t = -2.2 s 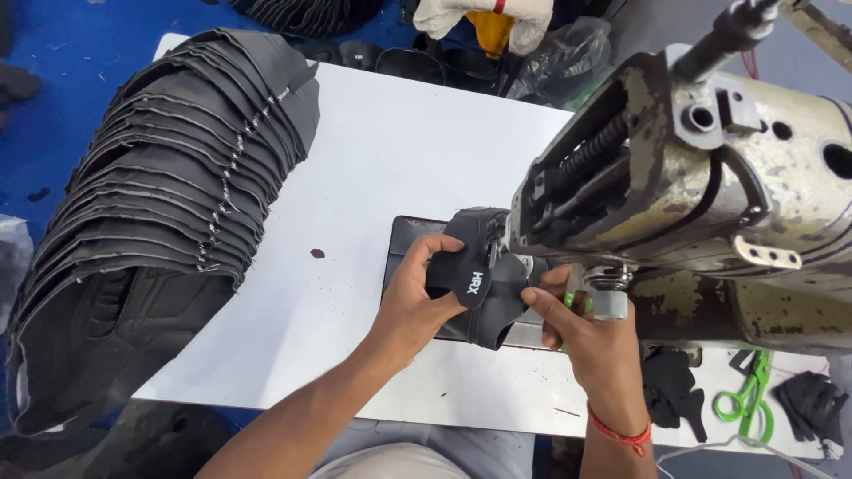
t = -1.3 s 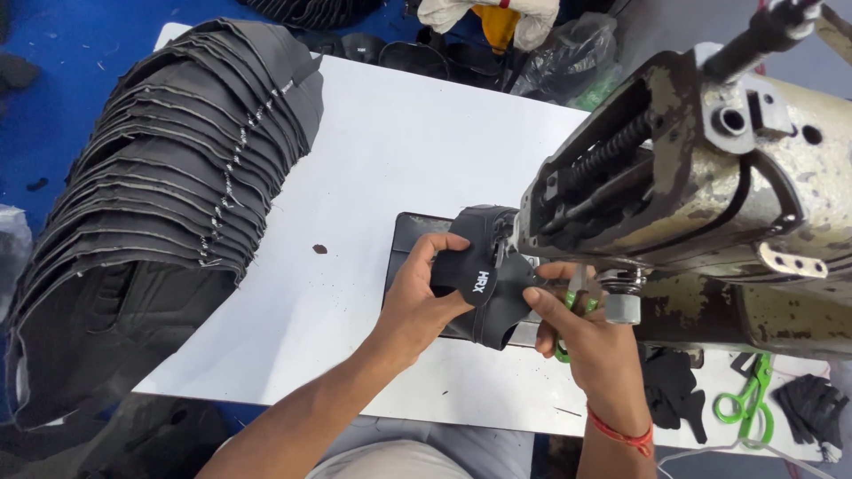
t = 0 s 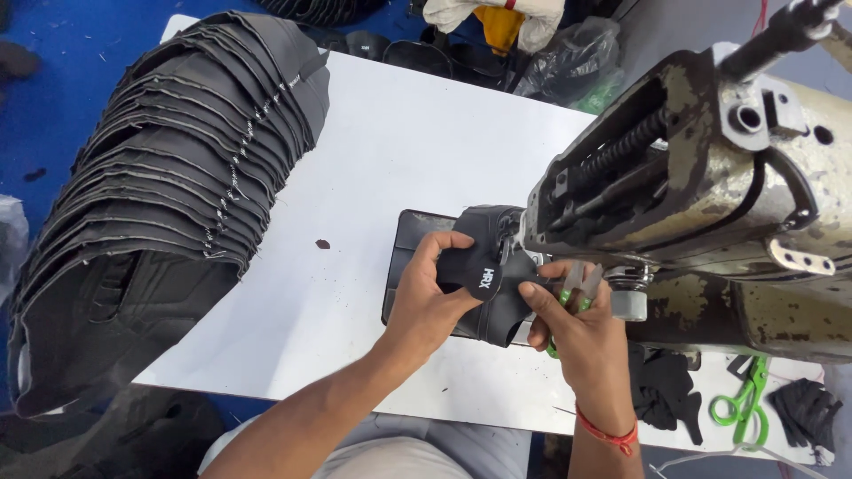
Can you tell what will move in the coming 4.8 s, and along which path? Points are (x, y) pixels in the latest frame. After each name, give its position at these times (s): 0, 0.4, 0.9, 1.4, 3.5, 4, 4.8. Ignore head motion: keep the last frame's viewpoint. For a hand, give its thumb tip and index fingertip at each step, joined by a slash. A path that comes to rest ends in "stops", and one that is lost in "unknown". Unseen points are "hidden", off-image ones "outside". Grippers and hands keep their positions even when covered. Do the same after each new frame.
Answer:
left hand: (493, 285)/(472, 246) (474, 282)/(464, 236) (493, 280)/(480, 241) (494, 279)/(492, 258) (492, 277)/(491, 257) stops
right hand: (528, 286)/(544, 276) (516, 282)/(534, 264) (517, 284)/(532, 258) (516, 280)/(528, 258) unknown

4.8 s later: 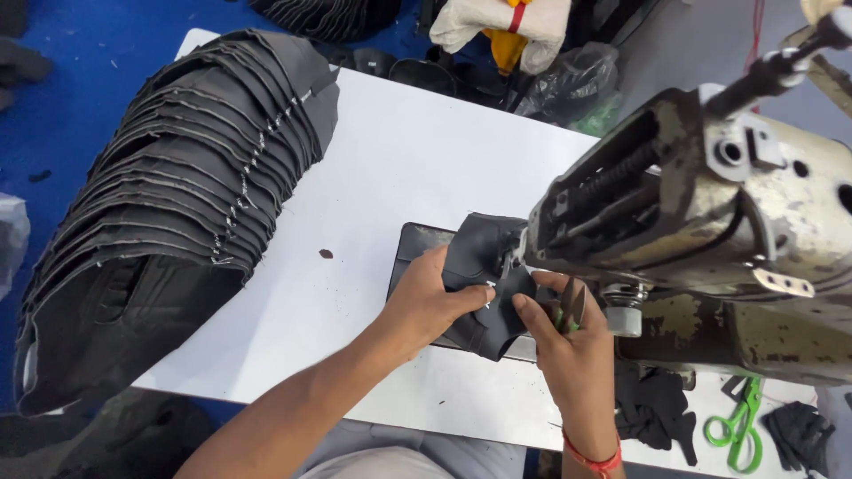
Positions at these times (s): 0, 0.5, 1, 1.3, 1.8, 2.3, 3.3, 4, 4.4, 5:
black HRX shoe upper: (487, 282) (489, 283) (487, 278) (492, 275) (489, 270) (494, 266) (488, 250) (490, 246) (504, 246) (494, 259)
green-handled thread snips: (570, 311) (564, 319) (567, 306) (571, 307) (532, 378) (517, 376) (522, 346) (546, 339) (550, 338) (569, 354)
left hand: (490, 295)/(488, 274) (491, 300)/(491, 267) (493, 295)/(486, 256) (501, 294)/(485, 252) (489, 295)/(481, 237) (495, 289)/(475, 227) (486, 261)/(482, 220) (473, 216)/(454, 250) (532, 179)/(540, 163) (503, 213)/(505, 212)
right hand: (522, 300)/(536, 281) (520, 303)/(531, 280) (521, 286)/(525, 292) (529, 285)/(527, 284) (499, 347)/(518, 320) (498, 341)/(515, 310) (506, 320)/(519, 286) (519, 312)/(534, 282) (523, 308)/(535, 296) (549, 311)/(557, 288)

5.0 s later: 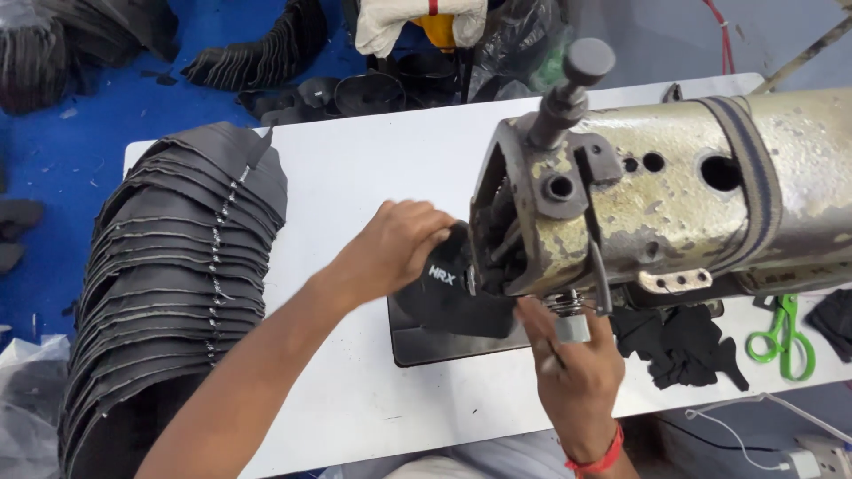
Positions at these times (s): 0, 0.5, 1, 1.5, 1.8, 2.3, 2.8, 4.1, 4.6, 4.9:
black HRX shoe upper: (453, 286) (441, 309) (440, 325) (445, 323) (452, 311) (449, 301) (450, 299) (434, 279) (431, 279) (419, 286)
green-handled thread snips: (554, 359) (497, 370) (501, 373) (513, 365) (513, 332) (515, 339) (516, 340) (545, 399) (523, 413) (526, 415)
left hand: (448, 237)/(450, 234) (430, 303)/(439, 268) (446, 331)/(447, 280) (443, 328)/(444, 283) (450, 321)/(437, 275) (452, 286)/(454, 246) (452, 281)/(460, 246) (442, 226)/(432, 237) (389, 218)/(406, 250) (353, 289)/(352, 269)
right hand: (525, 318)/(521, 297) (495, 337)/(482, 307) (495, 336)/(479, 310) (506, 325)/(481, 309) (517, 308)/(489, 292) (516, 304)/(501, 292) (515, 308)/(502, 295) (525, 383)/(525, 371) (521, 419)/(513, 390) (525, 419)/(518, 390)

